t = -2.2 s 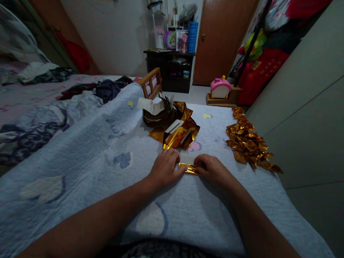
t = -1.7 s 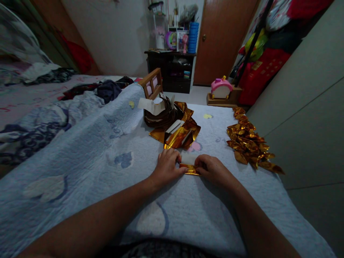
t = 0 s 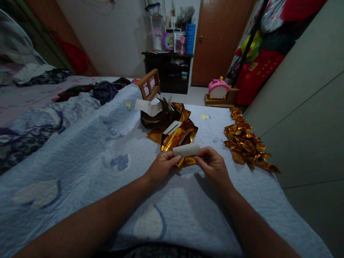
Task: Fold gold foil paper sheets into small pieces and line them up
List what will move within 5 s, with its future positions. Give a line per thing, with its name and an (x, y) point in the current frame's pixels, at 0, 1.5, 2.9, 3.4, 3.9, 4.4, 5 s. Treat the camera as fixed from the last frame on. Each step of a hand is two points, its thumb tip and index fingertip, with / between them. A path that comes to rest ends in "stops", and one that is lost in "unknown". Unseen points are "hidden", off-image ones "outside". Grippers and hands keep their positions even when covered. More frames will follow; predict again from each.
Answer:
left hand: (184, 157)/(187, 157) (187, 158)/(184, 167) (184, 161)/(185, 156) (180, 162)/(174, 168) (181, 163)/(175, 168) (180, 158)/(179, 162) (182, 158)/(181, 161)
right hand: (195, 157)/(198, 157) (195, 158)/(193, 159) (193, 159)/(189, 157) (189, 161)/(187, 162) (189, 161)/(186, 162) (189, 160)/(188, 164) (190, 162)/(186, 158)

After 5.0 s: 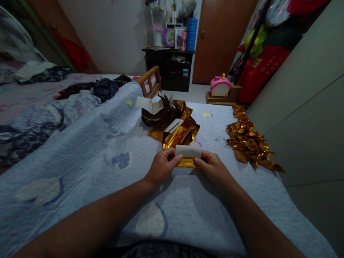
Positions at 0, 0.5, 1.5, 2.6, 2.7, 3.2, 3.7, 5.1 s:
gold foil paper sheet with white backing: (188, 156) (188, 159) (188, 162) (191, 163) (191, 163) (187, 166) (187, 165) (191, 164)
left hand: (184, 156)/(182, 159) (183, 157)/(178, 164) (181, 161)/(176, 161) (187, 166)/(191, 164) (188, 166)/(192, 164) (188, 166)/(192, 164) (183, 164)/(185, 166) (181, 169)/(185, 164)
right hand: (193, 160)/(188, 157) (197, 159)/(193, 160) (199, 160)/(200, 165) (199, 160)/(197, 152) (199, 161)/(195, 151) (194, 165)/(191, 166) (191, 164)/(190, 167) (203, 169)/(202, 152)

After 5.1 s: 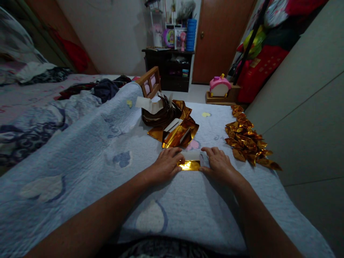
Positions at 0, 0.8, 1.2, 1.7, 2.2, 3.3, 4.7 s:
left hand: (180, 167)/(184, 163) (187, 174)/(188, 167) (187, 164)/(184, 166) (183, 162)/(182, 164) (179, 156)/(181, 159) (181, 160)/(189, 159) (189, 174)/(191, 169)
right hand: (202, 167)/(201, 151) (198, 167)/(194, 167) (186, 165)/(186, 166) (195, 161)/(193, 164) (204, 162)/(195, 148) (199, 160)/(195, 163) (192, 167)/(190, 170)

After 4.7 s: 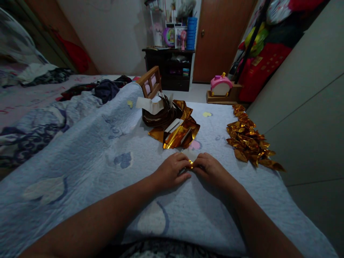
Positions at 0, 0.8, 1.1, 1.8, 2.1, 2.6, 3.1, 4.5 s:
left hand: (190, 174)/(193, 169) (189, 164)/(187, 167) (189, 164)/(186, 167) (189, 165)/(187, 166) (190, 165)/(187, 167) (189, 165)/(186, 165) (189, 166)/(187, 165) (187, 164)/(188, 154)
right hand: (194, 168)/(191, 170) (195, 163)/(196, 168) (195, 162)/(196, 167) (194, 163)/(196, 165) (194, 162)/(195, 164) (192, 164)/(195, 163) (198, 164)/(197, 155) (193, 165)/(193, 148)

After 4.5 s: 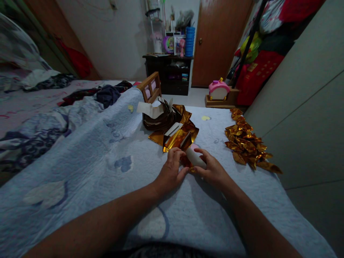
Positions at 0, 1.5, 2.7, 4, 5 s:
gold foil paper sheet with white backing: (193, 159) (191, 174) stops
left hand: (186, 167)/(187, 157) (188, 168)/(192, 164) (188, 167)/(189, 165) (188, 171)/(186, 170) (188, 172)/(189, 167)
right hand: (192, 168)/(192, 151) (194, 163)/(196, 166) (193, 162)/(191, 161) (193, 165)/(190, 167) (193, 167)/(189, 171)

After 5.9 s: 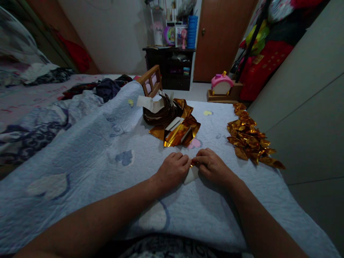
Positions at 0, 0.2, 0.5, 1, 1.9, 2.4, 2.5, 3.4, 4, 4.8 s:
gold foil paper sheet with white backing: (191, 171) (191, 171) (192, 170) (192, 170) (189, 171) (189, 170) (189, 170) (187, 167) (186, 163) (188, 162)
left hand: (189, 167)/(190, 164) (189, 167)/(190, 164) (189, 166)/(190, 164) (188, 167)/(190, 163) (186, 164)/(187, 161) (187, 161)/(186, 162) (189, 161)/(186, 162) (187, 155)/(185, 160) (184, 154)/(183, 157) (182, 152)/(183, 155)
right hand: (201, 164)/(190, 165) (200, 164)/(190, 165) (204, 165)/(191, 166) (211, 167)/(197, 168) (194, 162)/(194, 162) (194, 161)/(195, 163) (193, 160)/(191, 161) (195, 162)/(190, 156) (197, 160)/(194, 158) (199, 165)/(189, 154)

